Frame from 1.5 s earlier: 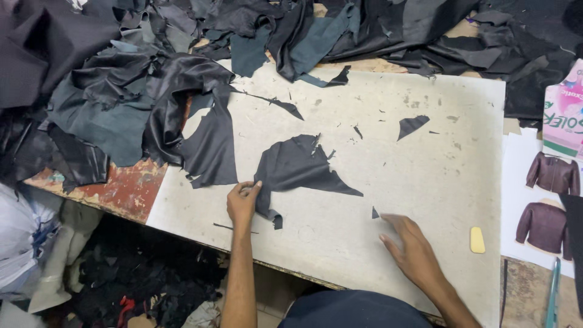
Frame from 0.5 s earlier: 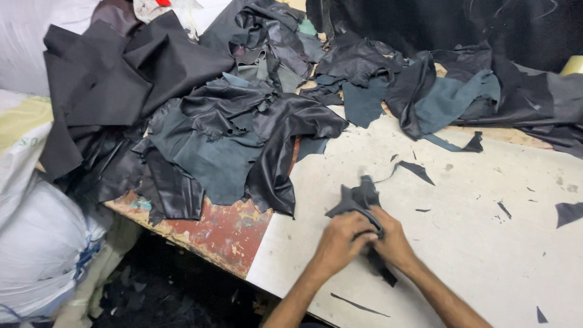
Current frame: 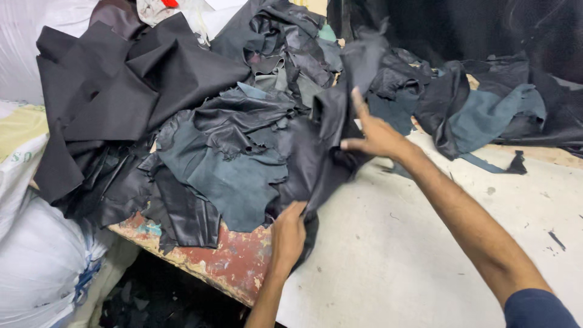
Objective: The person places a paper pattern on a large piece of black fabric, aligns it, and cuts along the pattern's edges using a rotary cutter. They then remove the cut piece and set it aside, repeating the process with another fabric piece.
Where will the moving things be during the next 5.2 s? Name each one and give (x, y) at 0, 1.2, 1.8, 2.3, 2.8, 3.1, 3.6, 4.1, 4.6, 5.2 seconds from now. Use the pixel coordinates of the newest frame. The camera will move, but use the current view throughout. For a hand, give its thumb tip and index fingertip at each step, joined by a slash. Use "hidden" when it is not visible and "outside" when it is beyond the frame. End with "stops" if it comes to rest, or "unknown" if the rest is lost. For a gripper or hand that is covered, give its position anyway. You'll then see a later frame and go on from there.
small black leather offcut: (366, 56) (387, 75) (387, 75) (387, 75) (387, 75) hidden hidden hidden hidden hidden
broad black leather piece with scalloped edge: (310, 169) (324, 214) (539, 273) (524, 325) (452, 327) outside outside outside outside outside
left hand: (299, 215)/(302, 206) (361, 218)/(350, 228) (406, 244)/(415, 230) (471, 293)/(449, 273) (381, 284)/(371, 288) (344, 310)/(330, 305) outside outside outside outside
right hand: (345, 150)/(355, 89) (340, 209)/(338, 200) outside outside outside outside outside outside outside outside

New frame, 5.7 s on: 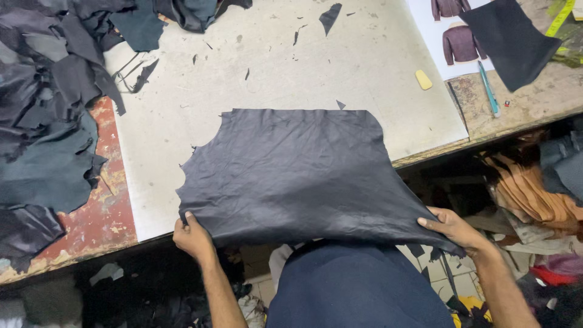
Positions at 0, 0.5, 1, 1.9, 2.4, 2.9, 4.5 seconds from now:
broad black leather piece with scalloped edge: (291, 178) (297, 177) (298, 176) (266, 26) (276, 124) (279, 129) (267, 121)
left hand: (189, 213)/(195, 223) (193, 208)/(195, 218) (195, 209)/(187, 216) (75, 46)/(87, 46) (179, 172)/(180, 177) (189, 178)/(171, 180) (161, 152)/(160, 154)
right hand: (419, 222)/(412, 216) (414, 221)/(410, 217) (412, 224)/(412, 223) (440, 0)/(425, 1) (393, 106)/(401, 88) (401, 101)/(400, 86) (265, 125)/(293, 97)

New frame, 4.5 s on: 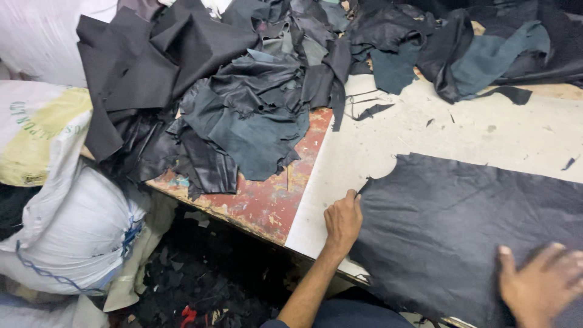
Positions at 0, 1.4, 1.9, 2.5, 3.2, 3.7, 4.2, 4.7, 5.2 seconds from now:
broad black leather piece with scalloped edge: (474, 232) (489, 246) (473, 246) (485, 241) (323, 95) (296, 89) stops
long black leather piece with teal back: (483, 56) (493, 50) (411, 123) (345, 177) (287, 210) (320, 183) outside (474, 233) (476, 238)
left hand: (359, 198)/(355, 197) (463, 76)/(438, 73) (332, 138)/(339, 142) (286, 210)/(281, 203) (224, 232)/(230, 230) (330, 204)/(316, 197) (338, 116)/(344, 95) (336, 229)/(345, 208) (307, 233)/(306, 218)
right hand: (480, 241)/(534, 233) outside outside (577, 270)/outside (342, 86)/(366, 23) (338, 149)/(321, 137) unknown

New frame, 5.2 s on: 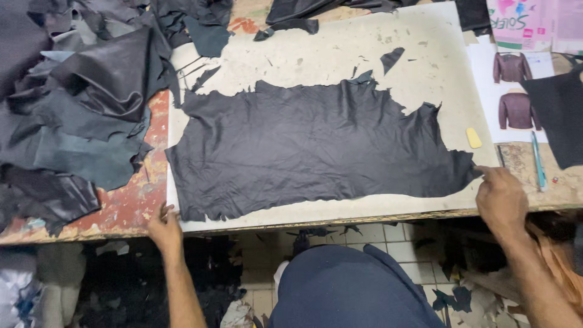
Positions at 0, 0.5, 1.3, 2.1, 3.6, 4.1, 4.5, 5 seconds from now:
long black leather piece with teal back: (314, 150) (314, 147) (325, 56) (321, 149) (322, 151) (322, 151) (311, 152) (337, 139)
left hand: (176, 208)/(172, 196) (186, 176)/(188, 177) (114, 47)/(119, 45) (186, 163)/(177, 162) (222, 160)/(207, 132) (200, 137)/(173, 135) (206, 160)/(198, 162) (332, 143)/(317, 131)
right hand: (483, 181)/(474, 171) (446, 170)/(461, 154) (543, 31)/(535, 28) (478, 157)/(494, 166) (229, 217)/(217, 188) (443, 164)/(456, 139) (416, 161)/(420, 150) (385, 133)/(380, 132)

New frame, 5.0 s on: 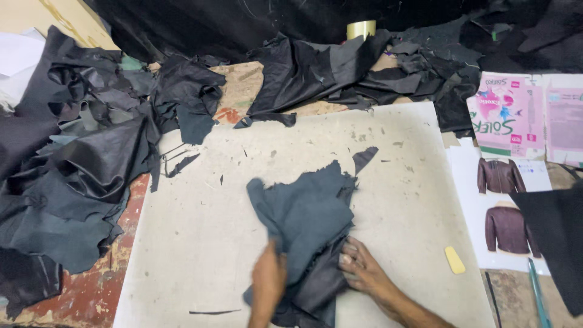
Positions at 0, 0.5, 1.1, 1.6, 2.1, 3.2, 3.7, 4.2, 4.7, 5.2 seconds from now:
long black leather piece with teal back: (305, 241) (434, 36) (429, 55) stops
ragged black leather piece with a hole: (296, 77) (296, 77) (275, 42) (300, 223) (310, 228) (366, 182) (285, 245) (300, 249) (295, 256) (295, 256)
left hand: (290, 254)/(277, 237) (305, 119)/(304, 109) outside (216, 190)/(200, 175) (304, 301)/(306, 303) (183, 200)/(173, 184) (172, 277)/(139, 280) (267, 269)/(229, 248) (351, 304)/(346, 265) (192, 253)/(157, 236)
right hand: (347, 251)/(349, 241) (452, 39)/(484, 29) (365, 108)/(383, 53) (350, 185)/(345, 181) (365, 315)/(354, 280) outside (444, 286)/(430, 275) (455, 287)/(442, 280) (359, 305)/(354, 279) (347, 326)/(351, 278)

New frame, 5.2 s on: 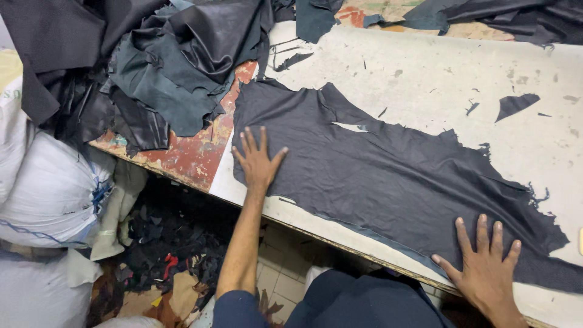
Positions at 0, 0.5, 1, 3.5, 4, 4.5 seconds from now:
ragged black leather piece with a hole: (396, 182) (383, 178) (385, 174) outside stops
black leather piece with grey back: (465, 11) (465, 11) (465, 11) outside (390, 166) (383, 168)
left hand: (292, 148)/(264, 122) (309, 199)/(315, 193) (312, 194)/(309, 173) outside (263, 171)/(278, 146) (228, 146)/(204, 133)
right hand: (435, 259)/(457, 220) (425, 242)/(425, 234) (415, 233)/(437, 225) unknown

